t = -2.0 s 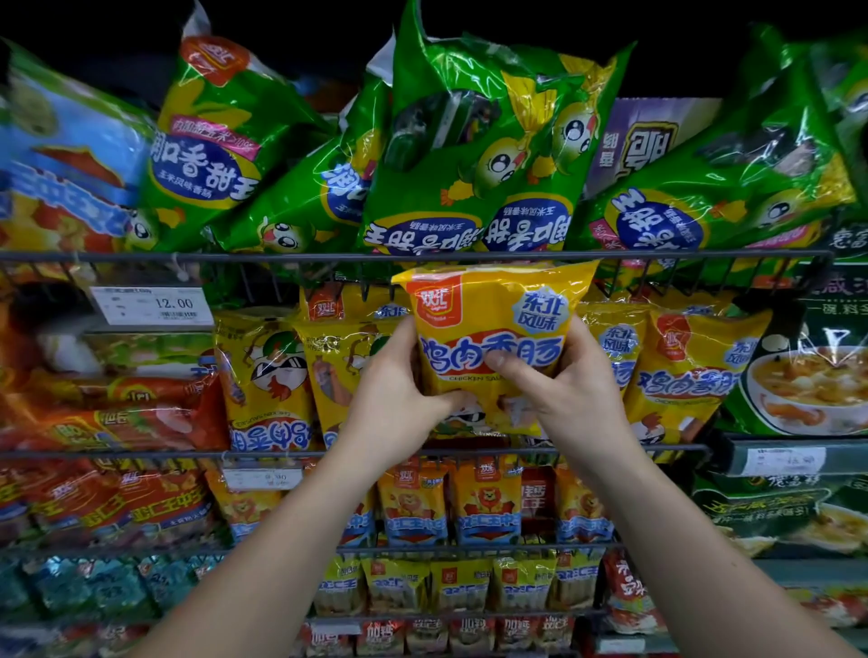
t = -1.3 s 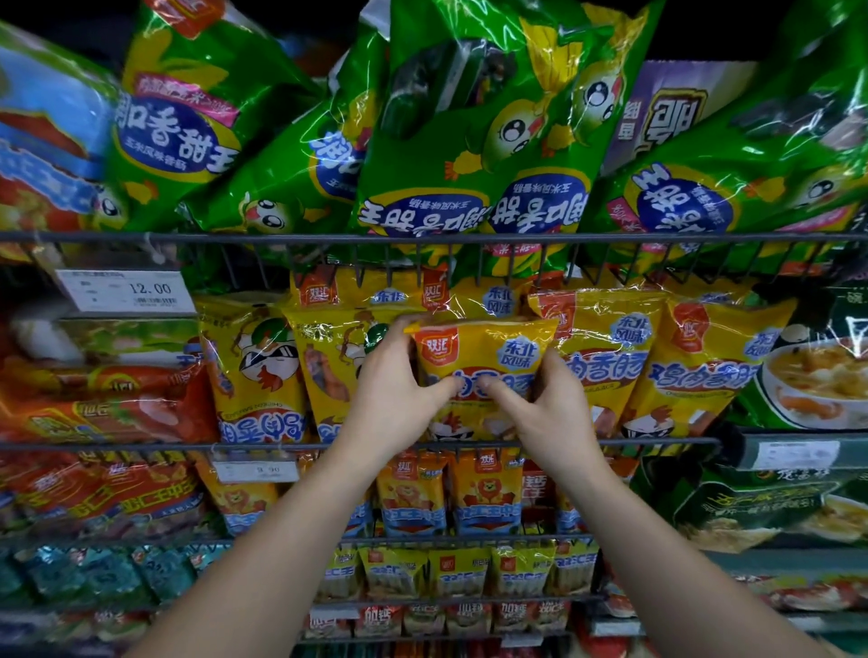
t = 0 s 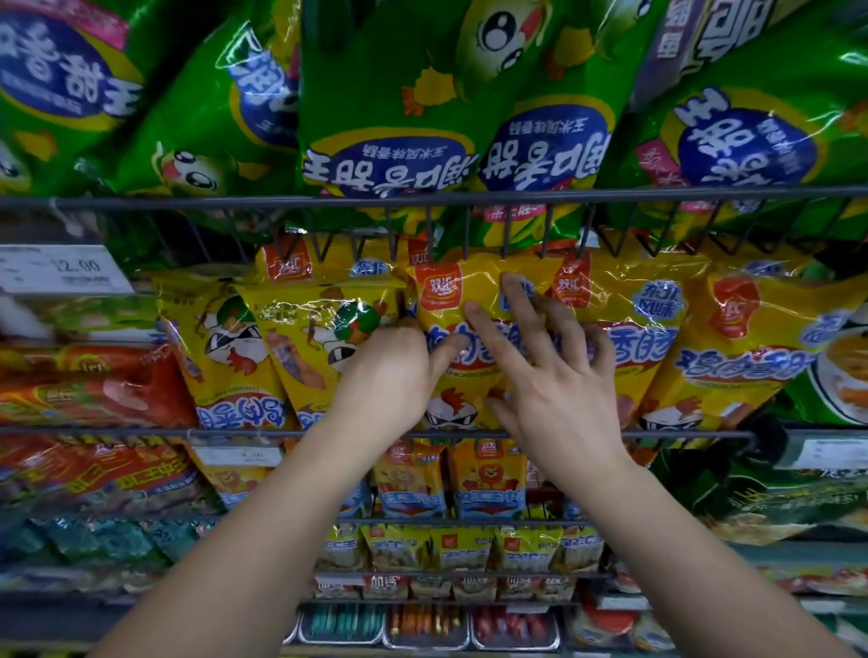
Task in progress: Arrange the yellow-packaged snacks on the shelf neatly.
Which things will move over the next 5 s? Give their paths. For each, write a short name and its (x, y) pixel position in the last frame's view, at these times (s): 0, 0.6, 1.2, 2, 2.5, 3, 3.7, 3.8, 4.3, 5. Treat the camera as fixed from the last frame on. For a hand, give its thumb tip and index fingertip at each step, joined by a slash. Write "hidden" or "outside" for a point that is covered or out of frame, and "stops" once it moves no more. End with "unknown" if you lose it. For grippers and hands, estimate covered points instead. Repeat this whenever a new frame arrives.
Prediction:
yellow chicken sausage pack: (321, 350) (321, 350) (321, 350) (359, 371) (361, 356) (390, 350) (388, 369) (391, 365) (388, 360) (308, 401)
left hand: (464, 330)/(422, 362) (379, 368)/(368, 370) (341, 383)/(290, 355) (333, 403)/(308, 367) (319, 390)/(305, 343) (340, 396)/(331, 326) (271, 422)/(216, 345) (283, 433)/(238, 374) (286, 421)/(277, 379) (248, 406)/(212, 327)
right hand: (496, 394)/(486, 302) (499, 395)/(493, 327) (425, 441)/(428, 367) (310, 382)/(332, 295) (305, 375)/(318, 278) (332, 395)/(358, 316) (399, 360)/(416, 355) (414, 351)/(427, 353) (424, 356)/(443, 345) (283, 427)/(340, 333)

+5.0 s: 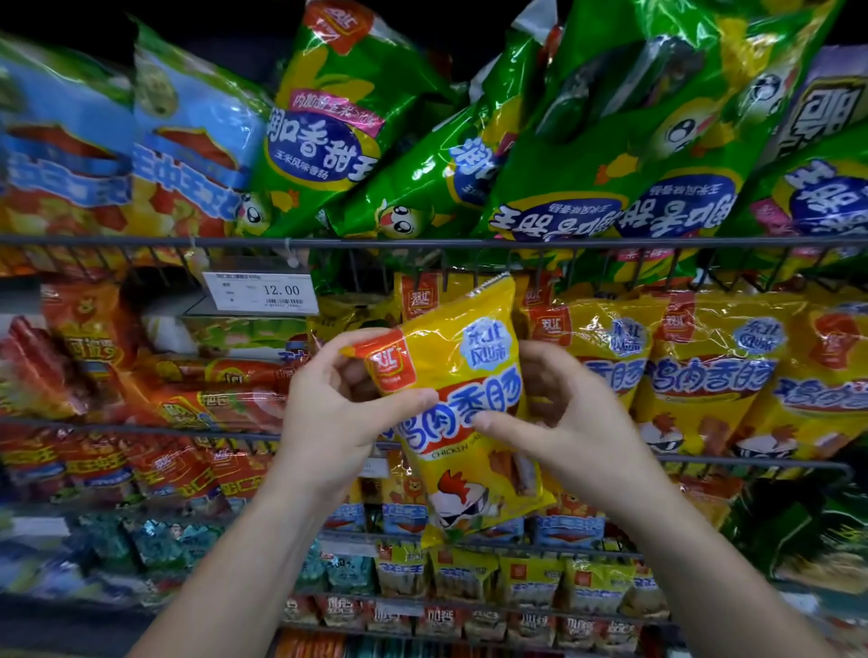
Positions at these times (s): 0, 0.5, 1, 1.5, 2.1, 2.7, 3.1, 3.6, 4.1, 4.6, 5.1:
yellow chicken sausage pack: (454, 407) (464, 380) (476, 357) (471, 373) (461, 372) (469, 369) (471, 372) (467, 365) stops
yellow chicken sausage pack: (346, 323) (346, 323) (346, 323) (346, 323) (346, 323) (346, 323) (346, 323) (346, 323) (263, 374) (242, 384) (191, 370)
left hand: (435, 403)/(398, 340) (443, 393)/(414, 320) (444, 388)/(435, 342) (441, 374)/(434, 347) (438, 361)/(411, 361) (444, 357)/(422, 345) (440, 368)/(412, 351) (363, 387)/(312, 360) (356, 380)/(324, 347) (344, 423)/(317, 369) (315, 414)/(299, 356)
right hand: (475, 419)/(492, 349) (460, 389)/(483, 343) (464, 359)/(494, 327) (458, 376)/(491, 348) (504, 373)/(544, 325) (490, 373)/(510, 318) (496, 387)/(509, 324) (490, 413)/(493, 376) (398, 420)/(407, 372) (364, 406)/(404, 348) (347, 434)/(357, 405)

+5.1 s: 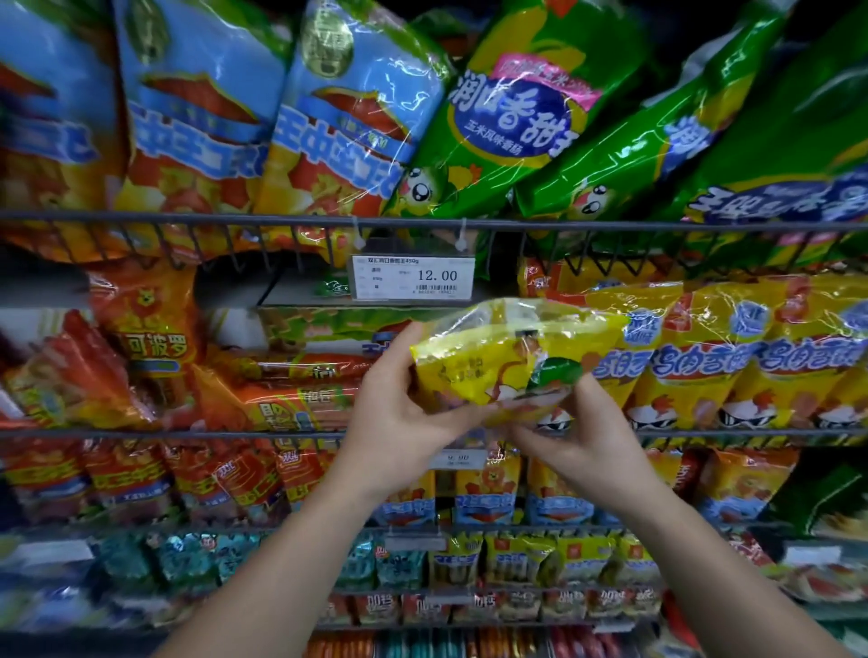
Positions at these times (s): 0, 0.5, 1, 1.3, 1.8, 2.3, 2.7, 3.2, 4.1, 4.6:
yellow chicken sausage pack: (513, 360) (412, 332) (466, 360) (483, 371) (503, 419) (503, 452) (495, 415) (481, 334) (472, 363) (471, 349)
left hand: (496, 406)/(470, 345) (405, 354)/(373, 310) (442, 387)/(417, 359) (381, 401)/(333, 415) (487, 468)/(453, 367) (504, 527)/(500, 450) (494, 475)/(474, 407) (485, 386)/(457, 331) (456, 332)/(441, 322) (439, 307)/(421, 318)
right hand: (501, 425)/(516, 395) (525, 423)/(550, 352) (549, 404)/(549, 365) (555, 403)/(561, 358) (541, 435)/(541, 368) (508, 459)/(495, 362) (505, 434)/(507, 236) (519, 366)/(533, 323) (497, 377)/(529, 353) (500, 388)/(519, 309)

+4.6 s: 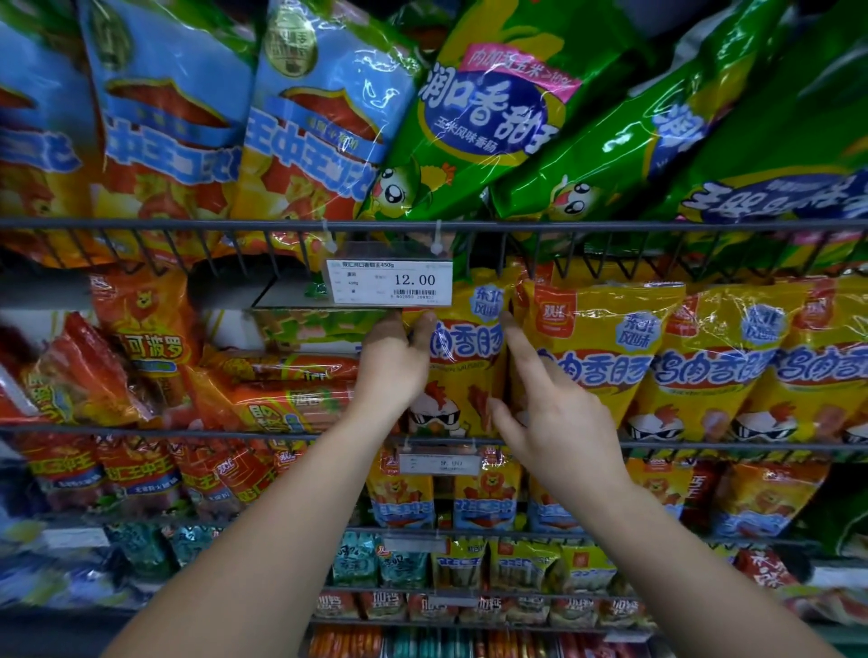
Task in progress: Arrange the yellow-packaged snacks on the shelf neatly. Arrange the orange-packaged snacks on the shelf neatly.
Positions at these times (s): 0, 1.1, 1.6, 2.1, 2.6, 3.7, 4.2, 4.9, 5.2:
orange Marco Polo sausage pack: (282, 404) (282, 404) (262, 417) (162, 406) (164, 399) (260, 356) (298, 353) (296, 356) (277, 359)
left hand: (428, 310)/(413, 320) (333, 381)/(310, 359) (261, 406)/(236, 381) (240, 410)/(189, 353) (228, 406)/(209, 378) (313, 384)/(310, 363) (333, 379)/(330, 363) (309, 384)/(304, 379) (260, 374)/(260, 348)
right hand: (487, 395)/(506, 313) (449, 437)/(448, 385) (338, 429)/(338, 384) (268, 418)/(287, 367) (277, 408)/(297, 363) (340, 372)/(370, 348) (376, 390)/(417, 361) (380, 380)/(420, 354) (365, 378)/(413, 351)

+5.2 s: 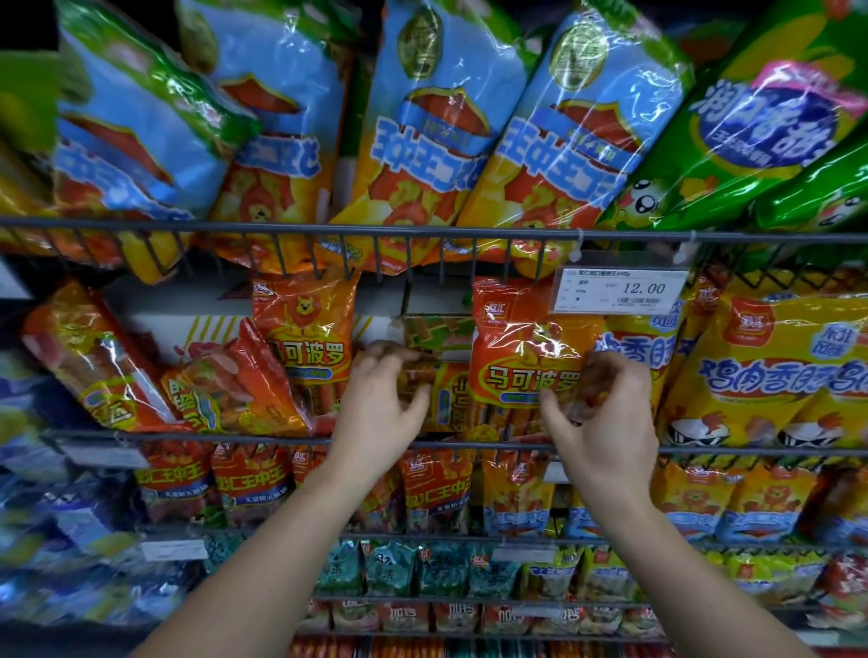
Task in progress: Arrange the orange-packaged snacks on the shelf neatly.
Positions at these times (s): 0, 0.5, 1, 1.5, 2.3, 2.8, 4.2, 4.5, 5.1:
orange Marco Polo sausage pack: (529, 366) (529, 364) (531, 362) (528, 357) (526, 362) (525, 363) (513, 352) (522, 363) (522, 363)
orange Marco Polo sausage pack: (437, 395) (410, 400) (427, 398) (444, 387) (433, 347) (426, 353) (418, 352) stops
left hand: (425, 381)/(417, 355) (435, 411)/(435, 350) (426, 392)/(431, 347) (435, 392)/(428, 350) (430, 370)/(399, 354) (424, 373)/(396, 356) (342, 361)/(323, 356) (295, 377)/(272, 359) (258, 393)/(244, 346)
right hand: (542, 385)/(590, 358) (489, 408)/(516, 362) (488, 404)/(519, 356) (476, 403)/(517, 356) (477, 399)/(524, 352) (474, 399)/(522, 346) (462, 403)/(488, 360) (415, 415)/(424, 366) (315, 370)/(360, 326)

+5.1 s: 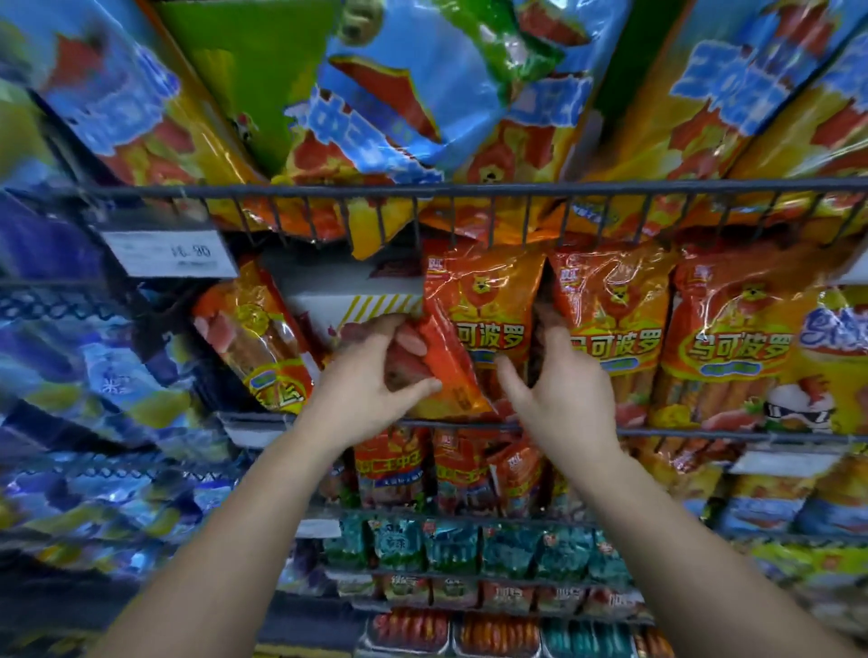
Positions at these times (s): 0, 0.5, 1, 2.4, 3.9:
orange Marco Polo sausage pack: (484, 332) (482, 331) (486, 333) (519, 338) (526, 337)
orange Marco Polo sausage pack: (414, 366) (412, 368) (405, 349) (387, 333) (371, 346)
left hand: (442, 377)/(418, 327) (440, 377)/(418, 315) (411, 346)/(386, 309) (398, 294)/(373, 286) (387, 353)/(352, 310)
right hand: (501, 352)/(542, 303) (500, 333)/(532, 311) (516, 339)/(533, 322) (538, 355)/(568, 359) (523, 356)/(561, 330)

